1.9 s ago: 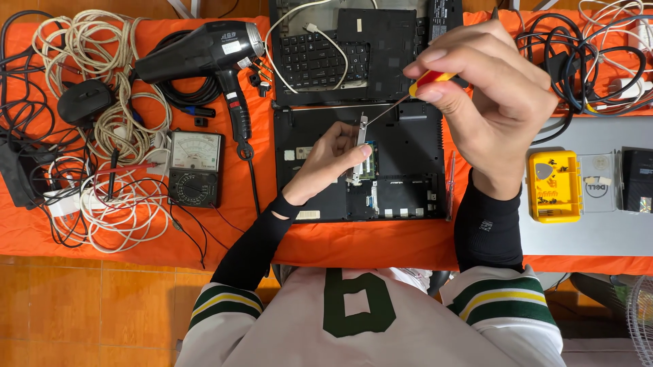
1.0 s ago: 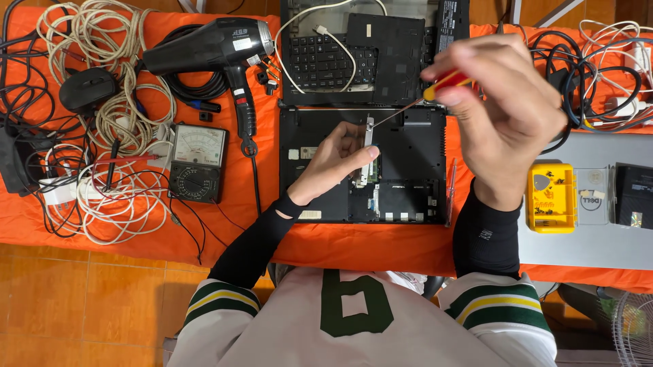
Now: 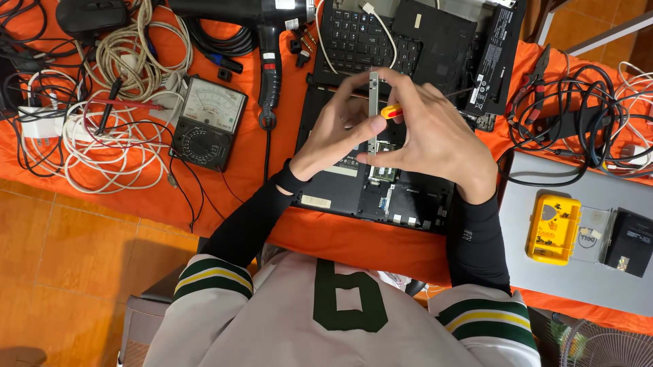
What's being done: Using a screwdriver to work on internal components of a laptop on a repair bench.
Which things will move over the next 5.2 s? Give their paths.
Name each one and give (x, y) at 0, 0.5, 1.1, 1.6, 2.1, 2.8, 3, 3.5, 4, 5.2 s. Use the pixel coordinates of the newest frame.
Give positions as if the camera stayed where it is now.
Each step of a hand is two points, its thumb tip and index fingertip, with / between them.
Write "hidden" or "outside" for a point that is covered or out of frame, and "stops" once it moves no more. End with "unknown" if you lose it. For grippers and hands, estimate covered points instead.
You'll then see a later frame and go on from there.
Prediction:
red and yellow screwdriver: (394, 111) (393, 109) (468, 94) (610, 223) outside outside outside outside outside outside
laptop drive in metal caddy: (373, 112) (375, 113) (369, 107) (401, 105) (405, 110) (406, 113) (407, 113) stops
left hand: (381, 122)/(374, 76) (384, 121)/(389, 111) (380, 110)/(384, 94) (410, 109)/(418, 99) (414, 111)/(419, 102) (415, 112)/(420, 108) (417, 113)/(420, 109) (417, 115)/(421, 111) (420, 117)/(422, 113) (423, 116)/(426, 111)
right hand: (365, 163)/(380, 69) (365, 163)/(379, 71) (447, 110)/(461, 60) outside outside outside outside outside outside outside

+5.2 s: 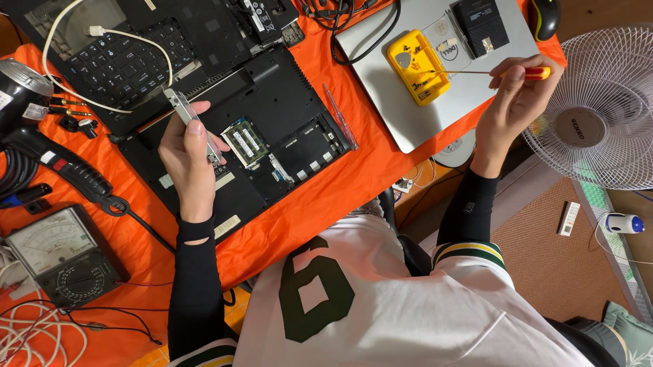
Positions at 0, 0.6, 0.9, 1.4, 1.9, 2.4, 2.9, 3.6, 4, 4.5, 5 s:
red and yellow screwdriver: (505, 73) (479, 5) outside outside outside outside outside outside outside outside outside
laptop drive in metal caddy: (195, 123) (191, 115) (171, 122) (167, 117) (164, 118) (164, 116) (162, 114) (157, 113) (155, 117) (137, 113) (139, 112)
left hand: (194, 121)/(212, 104) (189, 114)/(205, 113) (173, 120)/(189, 120) (170, 114)/(171, 111) (165, 112)/(168, 107) (165, 109)/(169, 105) (161, 109)/(171, 108) (152, 107)/(166, 109) (152, 109)/(162, 107) (139, 107)/(143, 105) (137, 107)/(142, 104)
right hand: (520, 66)/(519, 69) (518, 28)/(495, 40) outside outside outside outside outside outside outside outside outside

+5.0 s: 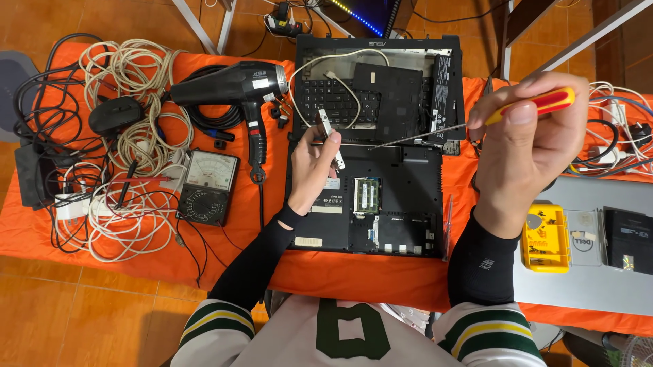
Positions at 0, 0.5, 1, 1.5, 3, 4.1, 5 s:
red and yellow screwdriver: (494, 118) (487, 116) (464, 100) (495, 113) (468, 117) stops
laptop drive in metal caddy: (331, 138) (331, 140) (311, 139) (338, 142) (338, 141) (337, 143) (329, 138)
left hand: (336, 135)/(333, 134) (335, 137)/(337, 136) (319, 136)/(317, 135) (342, 141)/(341, 134) (343, 139)/(341, 139) (343, 140)/(341, 139) (337, 135)/(330, 131)
right hand: (523, 106)/(523, 104) (513, 103)/(515, 102) (487, 89)/(489, 78) (515, 96)/(518, 95) (485, 101)/(486, 100) stops

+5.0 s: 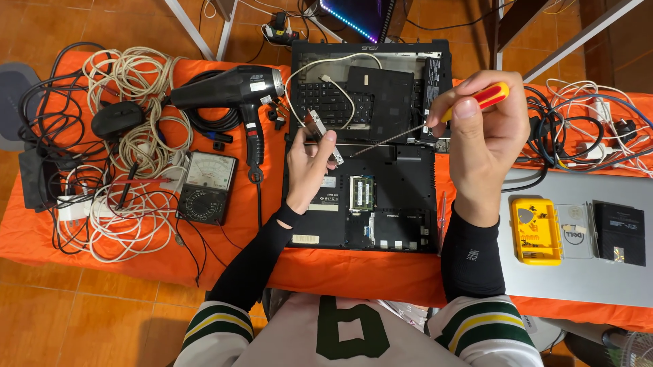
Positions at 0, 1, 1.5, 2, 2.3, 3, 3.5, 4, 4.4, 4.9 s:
red and yellow screwdriver: (448, 115) (442, 116) (441, 117) (442, 117) (442, 117) (440, 116) (435, 114) (416, 119) (409, 120) (405, 123)
right hand: (462, 100)/(465, 98) (456, 101)/(458, 101) (455, 102)/(460, 101) (456, 101)/(461, 101) (456, 102)/(461, 101) (453, 101)/(457, 100) (447, 100)/(453, 99) (423, 105)/(432, 104) (415, 106)/(424, 103) (407, 109)/(419, 107)

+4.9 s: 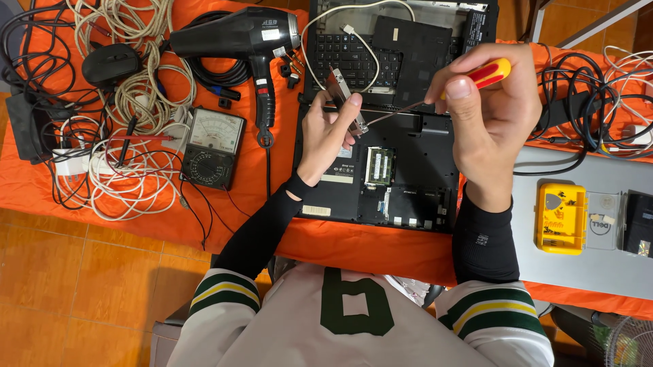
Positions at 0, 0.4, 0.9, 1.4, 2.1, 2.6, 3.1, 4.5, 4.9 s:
red and yellow screwdriver: (445, 95) (439, 102) (428, 122) (425, 126) (427, 124) (460, 88) (456, 89) (420, 102) (417, 105)
left hand: (355, 100)/(345, 99) (356, 101)/(345, 98) (360, 104)/(349, 111) (361, 106)/(351, 112) (361, 105)/(353, 110) (353, 96)/(359, 111) (354, 96)/(360, 116) (358, 103)/(352, 110) (359, 102)/(352, 109)
right hand: (452, 77)/(466, 75) (426, 104)/(448, 88) (417, 130)/(431, 105) (413, 135)/(427, 109) (419, 132)/(434, 106) (475, 82)/(484, 72) (470, 83)/(480, 74) (429, 99)/(434, 62) (410, 107)/(431, 76)

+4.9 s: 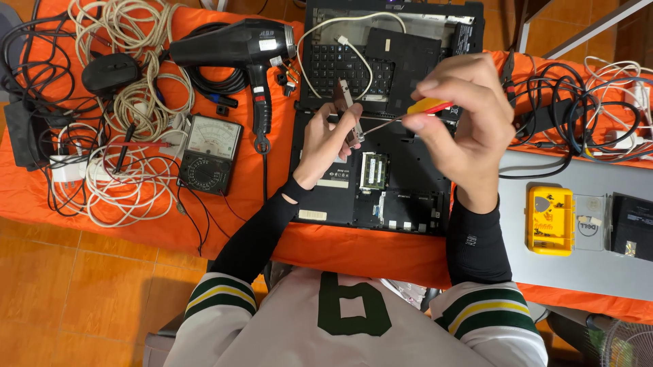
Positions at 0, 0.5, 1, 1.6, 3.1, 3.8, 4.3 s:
right hand: (408, 113)/(428, 83) (421, 105)/(424, 74) (422, 99)/(422, 70) (414, 104)/(419, 76) (413, 105)/(420, 79) (425, 97)/(421, 73) (423, 104)/(423, 77)

